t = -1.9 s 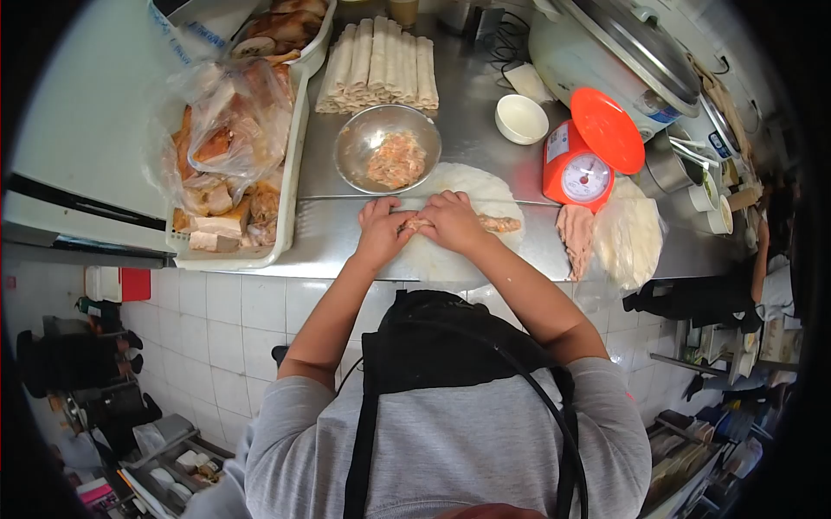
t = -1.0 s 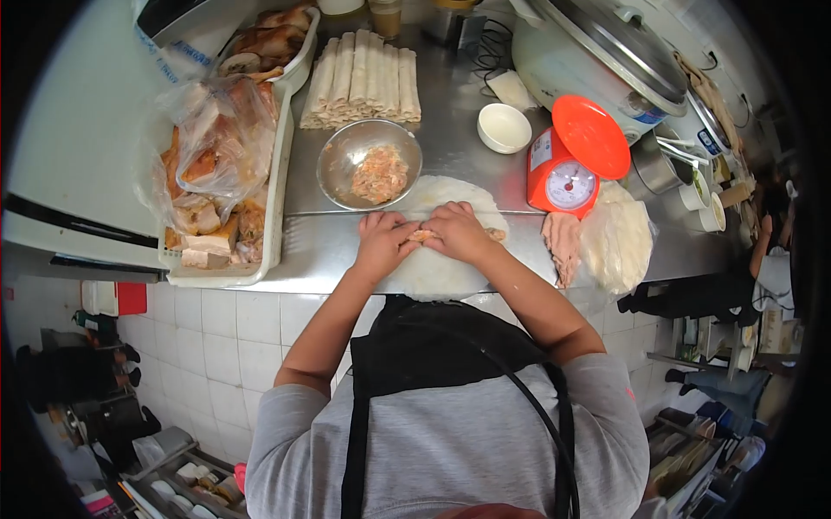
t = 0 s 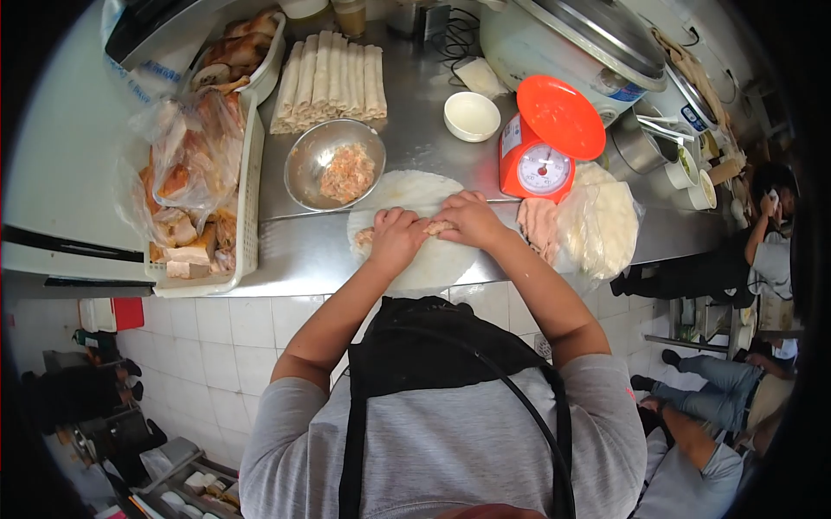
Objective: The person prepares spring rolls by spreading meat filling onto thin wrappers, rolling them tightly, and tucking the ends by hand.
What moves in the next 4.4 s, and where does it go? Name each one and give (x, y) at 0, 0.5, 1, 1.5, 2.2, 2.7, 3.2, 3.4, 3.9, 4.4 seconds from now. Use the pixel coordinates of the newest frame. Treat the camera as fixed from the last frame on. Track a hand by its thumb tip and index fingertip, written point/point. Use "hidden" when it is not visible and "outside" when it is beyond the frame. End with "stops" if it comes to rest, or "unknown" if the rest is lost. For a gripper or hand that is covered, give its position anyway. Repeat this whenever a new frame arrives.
left hand: (425, 239)/(427, 223) (391, 259)/(384, 231) (404, 271)/(407, 262) (404, 229)/(394, 229) (405, 213)/(392, 212) (401, 217)/(387, 213) (394, 214)/(381, 209) (384, 207)/(373, 203) stops
right hand: (442, 236)/(438, 223) (463, 241)/(459, 218) (449, 270)/(444, 248) (449, 244)/(449, 233) (443, 254)/(439, 233) (426, 257)/(424, 237) (415, 259)/(414, 240) (399, 261)/(399, 241) (382, 265)/(383, 247) (359, 269)/(360, 250)

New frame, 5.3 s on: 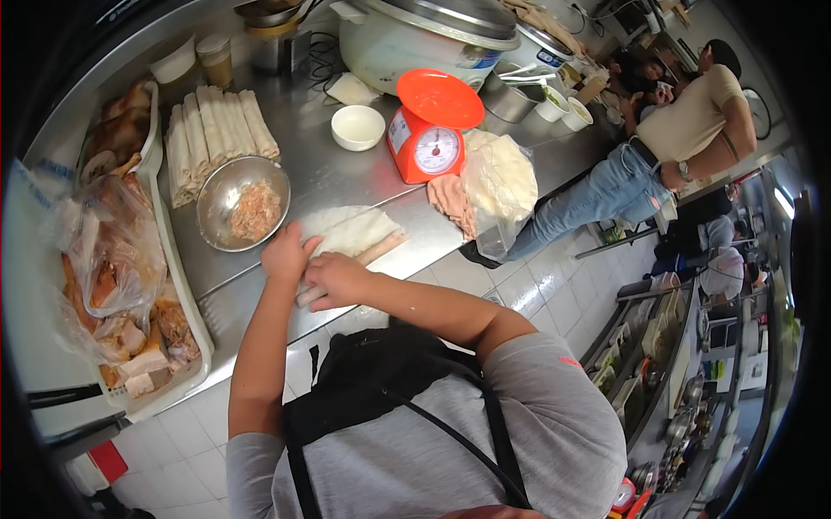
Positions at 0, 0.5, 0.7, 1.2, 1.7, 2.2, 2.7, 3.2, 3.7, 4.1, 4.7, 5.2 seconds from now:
left hand: (318, 240)/(295, 235) (319, 240)/(304, 229) (328, 233)/(312, 220) (328, 235)/(309, 223) (342, 290)/(332, 271) (333, 299)/(323, 281) (320, 297)/(307, 283) (338, 279)/(332, 264) (328, 284)/(318, 268) (307, 277)/(302, 268) (334, 267)/(329, 252) (320, 268)/(315, 254)
right hand: (318, 307)/(314, 287) (341, 293)/(337, 275) (345, 291)/(342, 274) (359, 280)/(354, 265) (350, 287)/(345, 270) (389, 262)/(387, 246) (393, 252)/(390, 237) (378, 251)/(374, 236) (386, 249)/(381, 235) (391, 225)/(391, 217) (349, 259)/(339, 244) (384, 233)/(380, 220)

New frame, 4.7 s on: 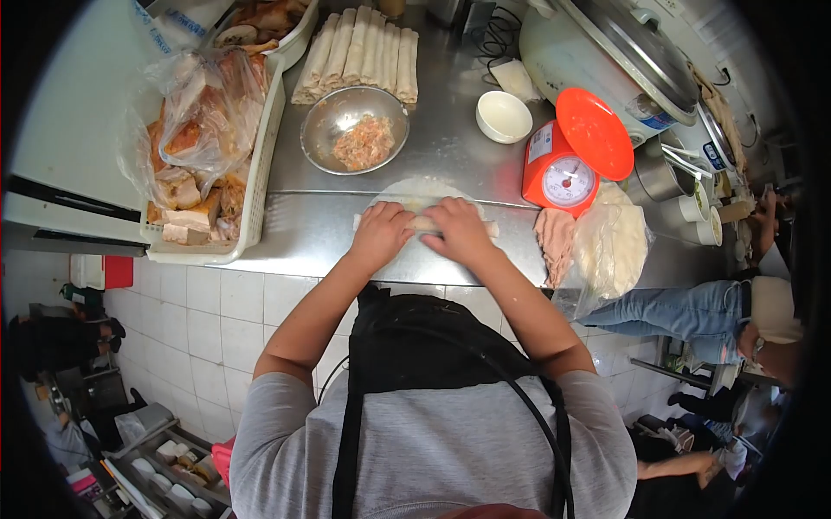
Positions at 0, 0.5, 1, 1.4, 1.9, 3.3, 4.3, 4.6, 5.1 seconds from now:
left hand: (409, 235)/(412, 218) (396, 229)/(398, 213) (395, 209)/(396, 203) (416, 221)/(419, 204) (431, 242)/(440, 225) (430, 241)/(436, 226) (385, 229)/(381, 211) stops
right hand: (427, 236)/(426, 217) (474, 231)/(478, 217) (459, 217)/(458, 204) (454, 221)/(449, 204) (458, 233)/(453, 213) (469, 215)/(440, 208) (439, 207)/(413, 204) (439, 213)/(411, 212) (510, 147)/(510, 132)

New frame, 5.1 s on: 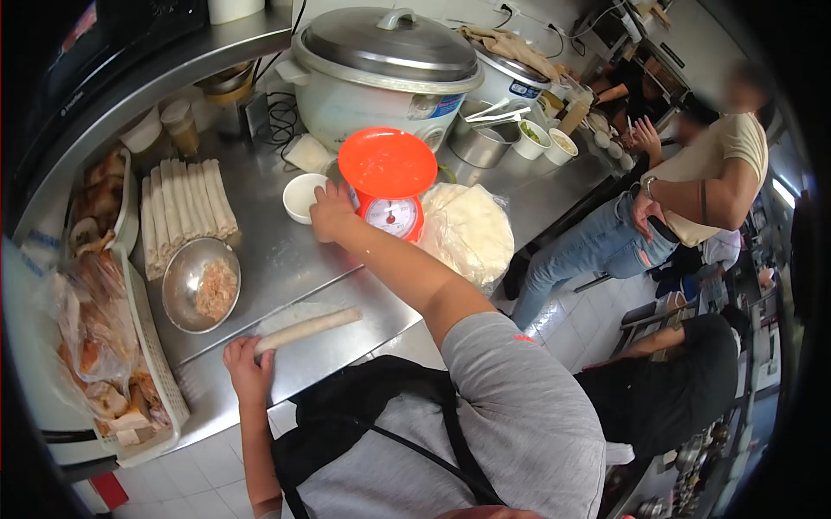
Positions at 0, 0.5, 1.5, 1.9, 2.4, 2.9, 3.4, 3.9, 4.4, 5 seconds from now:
spring roll (thin wrapper with meat filling): (299, 330) (290, 332) (290, 333) (302, 330) (302, 325) (292, 318) (293, 310) (290, 306) (285, 310) (281, 317)
left hand: (270, 354)/(257, 340) (267, 353)/(255, 340) (270, 352)/(255, 344) (290, 346)/(284, 331) (278, 341)/(270, 328) (273, 327)/(270, 324) (286, 326)/(283, 309) (287, 318)/(282, 303) (281, 328)/(270, 309) (272, 331)/(289, 329)
right hand: (326, 223)/(321, 208) (274, 339)/(259, 340) (297, 324)/(284, 328) (322, 330)/(314, 320) (341, 315)/(339, 310) (317, 320)/(309, 309) (305, 313)/(297, 304) (306, 311)/(292, 298) (305, 312)/(291, 298) (293, 323)/(287, 309)

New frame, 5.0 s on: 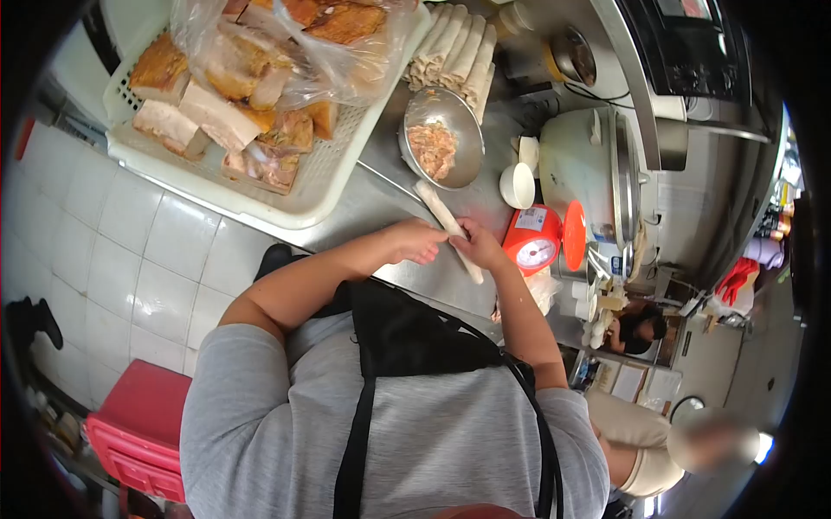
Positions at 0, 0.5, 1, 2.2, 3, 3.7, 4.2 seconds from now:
spring roll (thin wrapper with meat filling): (449, 228) (480, 249) (539, 259) (557, 271) (548, 272) stops
left hand: (447, 234)/(443, 240) (507, 227)/(500, 222) (542, 264)/(546, 259) (553, 283)/(552, 280) (549, 288)/(551, 285) (546, 285)/(546, 282) (545, 287)/(542, 283)
right hand: (450, 240)/(450, 225) (480, 266)/(488, 244) (547, 275)/(561, 258) (554, 300)/(572, 278) (563, 280)/(571, 270) (554, 291)/(564, 277) (551, 288)/(559, 281)

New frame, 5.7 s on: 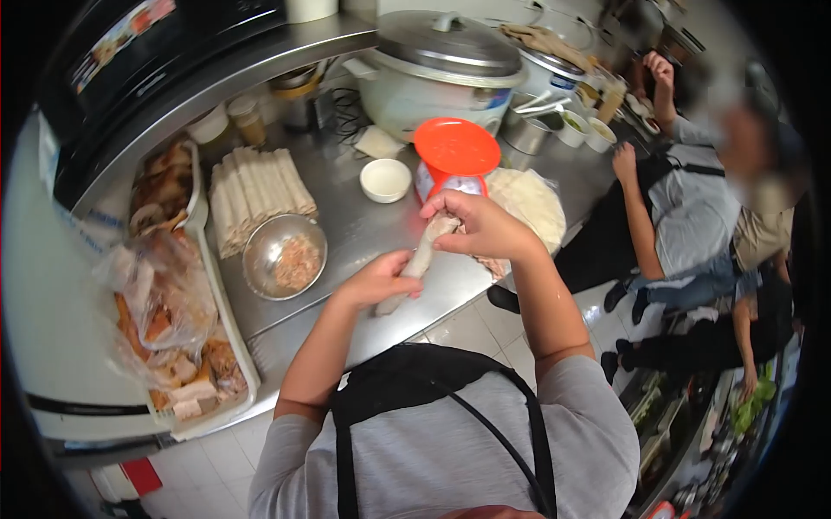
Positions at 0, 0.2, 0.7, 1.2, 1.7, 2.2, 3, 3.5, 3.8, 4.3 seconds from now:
spring roll (thin wrapper with meat filling): (419, 261) (405, 251) (397, 254) (394, 263) (386, 265) (391, 268) (386, 261) (384, 265) stops
left hand: (421, 285)/(427, 266) (429, 256)/(426, 241) (421, 253)/(414, 246) (407, 266)/(405, 254) (406, 263)/(400, 250) (406, 261)/(402, 252) (404, 259)/(401, 253) (405, 265)/(404, 259) (412, 269)/(407, 267) (409, 272)/(408, 269)
right hand: (437, 248)/(425, 216) (414, 250)/(407, 217) (426, 263)/(407, 244) (401, 261)/(404, 248) (414, 264)/(391, 252) (416, 267)/(390, 257) (403, 270)/(394, 252) (389, 273)/(394, 257) (389, 291)/(395, 261) (395, 305)/(393, 265)

